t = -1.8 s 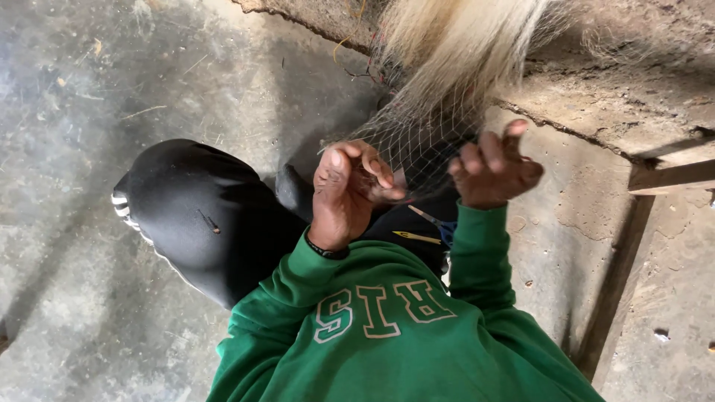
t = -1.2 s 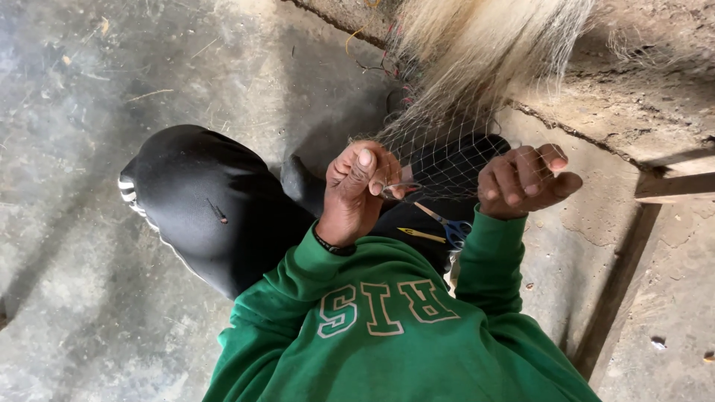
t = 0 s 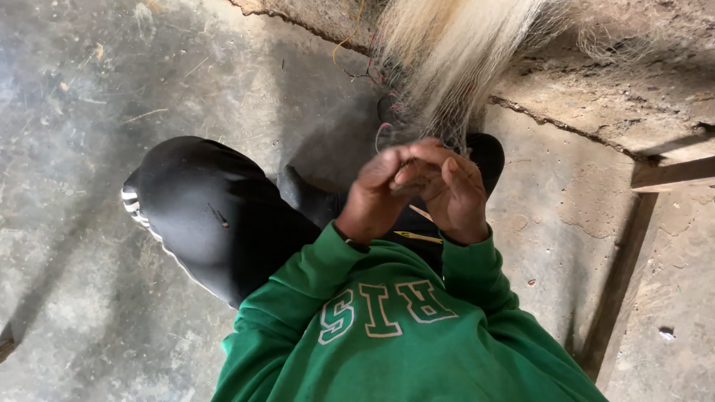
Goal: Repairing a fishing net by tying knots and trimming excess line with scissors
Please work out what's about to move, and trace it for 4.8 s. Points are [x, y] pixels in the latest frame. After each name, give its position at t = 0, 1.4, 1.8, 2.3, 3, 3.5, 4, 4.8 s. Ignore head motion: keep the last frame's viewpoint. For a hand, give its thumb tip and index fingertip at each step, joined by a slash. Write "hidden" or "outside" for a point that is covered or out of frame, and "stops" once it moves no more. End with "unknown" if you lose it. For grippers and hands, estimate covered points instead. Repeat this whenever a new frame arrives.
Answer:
white fishing net: [449, 61] [451, 66] [445, 64] [440, 68] [443, 78] [447, 73] [458, 59] [453, 65]
left hand: [395, 152]/[431, 147] [354, 151]/[378, 148] [356, 160]/[386, 147] [319, 166]/[341, 159] [299, 140]/[320, 136] [294, 141]/[316, 135] [358, 141]/[351, 134] [365, 147]/[388, 147]
right hand: [449, 163]/[416, 147] [390, 175]/[385, 158] [389, 186]/[384, 166] [483, 139]/[442, 113] [556, 175]/[543, 178] [538, 191]/[497, 199] [470, 183]/[422, 166] [418, 175]/[398, 144]

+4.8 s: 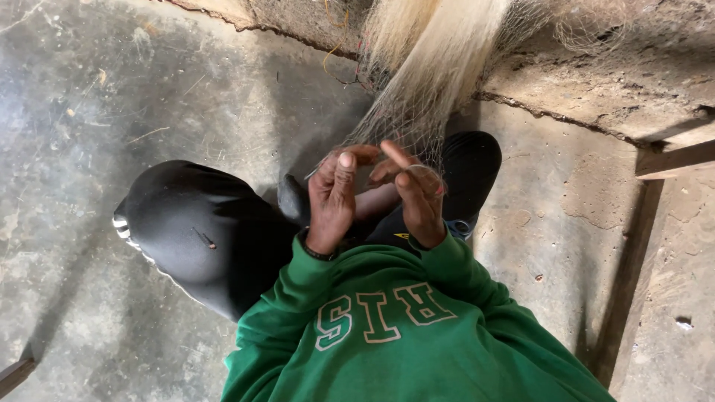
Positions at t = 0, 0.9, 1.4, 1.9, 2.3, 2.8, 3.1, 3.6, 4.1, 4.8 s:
left hand: [349, 153]/[373, 151] [299, 149]/[326, 145] [348, 137]/[353, 147] [369, 159]/[393, 158] [340, 162]/[362, 159] [321, 166]/[341, 160] [305, 155]/[326, 149] [306, 147]/[327, 142] [388, 166]/[425, 176] [356, 170]/[356, 159]
right hand: [404, 177]/[384, 148] [522, 144]/[516, 142] [463, 184]/[451, 198] [385, 205]/[384, 201] [382, 190]/[381, 182] [459, 153]/[425, 131] [540, 145]/[530, 130] [527, 170]/[500, 179] [425, 202]/[411, 207] [404, 205]/[407, 182]

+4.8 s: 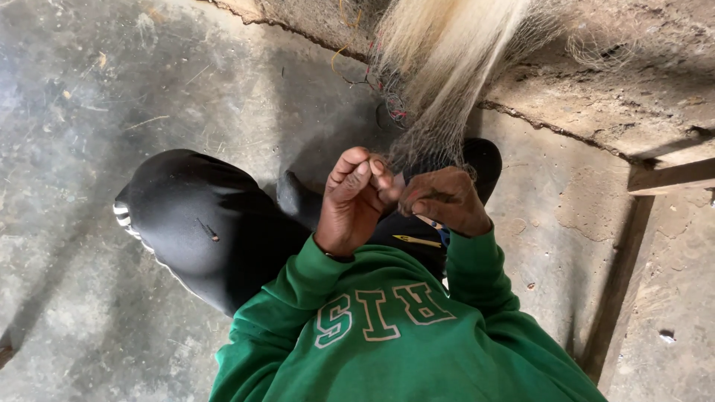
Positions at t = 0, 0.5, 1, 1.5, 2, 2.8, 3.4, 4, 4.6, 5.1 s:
white fishing net: [445, 67] [443, 73] [446, 79] [447, 70] [444, 72] [435, 78] [444, 82] stops
left hand: [364, 169]/[365, 158] [338, 159]/[330, 152] [319, 151]/[313, 147] [374, 157]/[386, 166] [380, 162]/[433, 167] [326, 170]/[349, 162] [358, 159]/[373, 157] [343, 155]/[341, 153] [383, 159]/[406, 168] [383, 150]/[400, 150]
right hand: [411, 206]/[417, 184] [544, 148]/[540, 138] [534, 171]/[519, 181] [447, 200]/[428, 201] [403, 190]/[394, 177] [460, 142]/[428, 124] [527, 151]/[499, 155] [487, 171]/[483, 171] [407, 181]/[403, 170] [403, 200]/[409, 158]

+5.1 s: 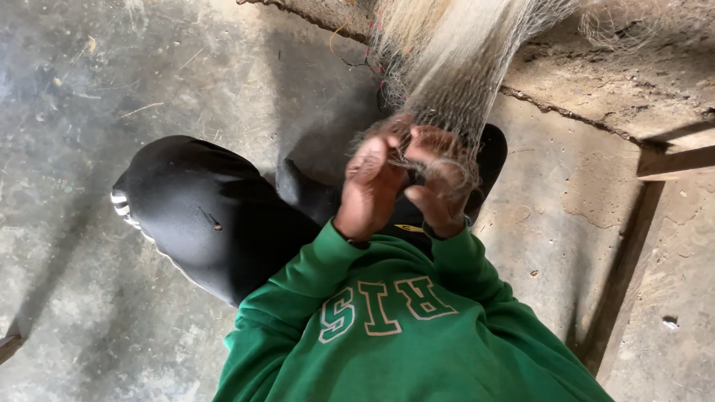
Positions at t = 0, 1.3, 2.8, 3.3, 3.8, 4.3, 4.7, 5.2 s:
white fishing net: [452, 65] [433, 74] [431, 70] [433, 72] [433, 75] stops
left hand: [383, 140]/[400, 140] [337, 149]/[361, 159] [314, 145]/[341, 150] [356, 146]/[375, 159] [340, 149]/[366, 166] [339, 146]/[360, 159] [345, 148]/[366, 158] [340, 145]/[361, 152]
right hand: [403, 193]/[411, 149] [435, 200]/[428, 196] [389, 191]/[394, 163] [426, 152]/[422, 161] [414, 173]/[411, 172] [400, 176]/[400, 174] [421, 161]/[419, 167] [413, 162]/[414, 166]

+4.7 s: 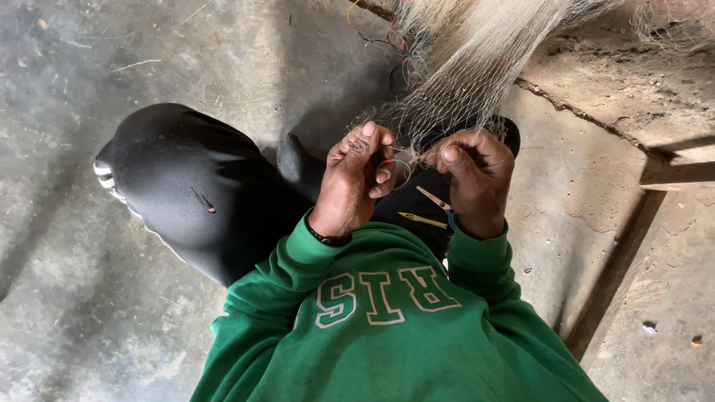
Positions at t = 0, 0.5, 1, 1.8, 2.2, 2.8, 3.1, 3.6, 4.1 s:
left hand: [368, 126]/[389, 139] [362, 123]/[383, 133] [362, 124]/[383, 136] [383, 140]/[380, 145] [398, 154]/[381, 156] [426, 194]/[410, 188] [435, 195]/[419, 187] [421, 156]/[394, 158] [385, 129]/[368, 147]
right hand: [448, 148]/[444, 155] [439, 149]/[438, 153] [422, 158]/[420, 161] [402, 167]/[411, 159] [421, 165]/[436, 162] [455, 162]/[472, 152] [459, 159]/[475, 153] [444, 174]/[449, 164] [518, 138]/[521, 123]

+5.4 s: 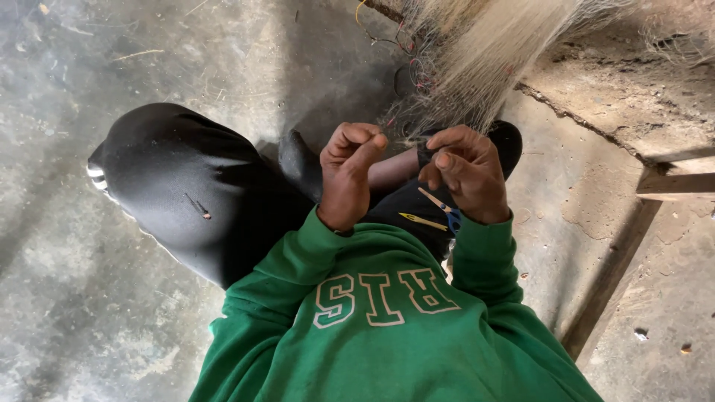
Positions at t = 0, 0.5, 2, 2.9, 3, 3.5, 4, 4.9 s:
white fishing net: [480, 58] [485, 50] [490, 48] [494, 42] [490, 44] stops
left hand: [377, 140]/[361, 147] [384, 141]/[370, 137] [426, 158]/[424, 136] [405, 141]/[391, 134] [398, 134]/[385, 130] [396, 145]/[386, 129] [381, 137]/[365, 130] [418, 139]/[423, 146]
right hand: [439, 156]/[432, 148] [443, 148]/[439, 150] [441, 162]/[450, 165] [497, 145]/[496, 137] [475, 139]/[473, 131] [432, 140]/[431, 141] [406, 162]/[400, 152] [420, 152]/[419, 163]

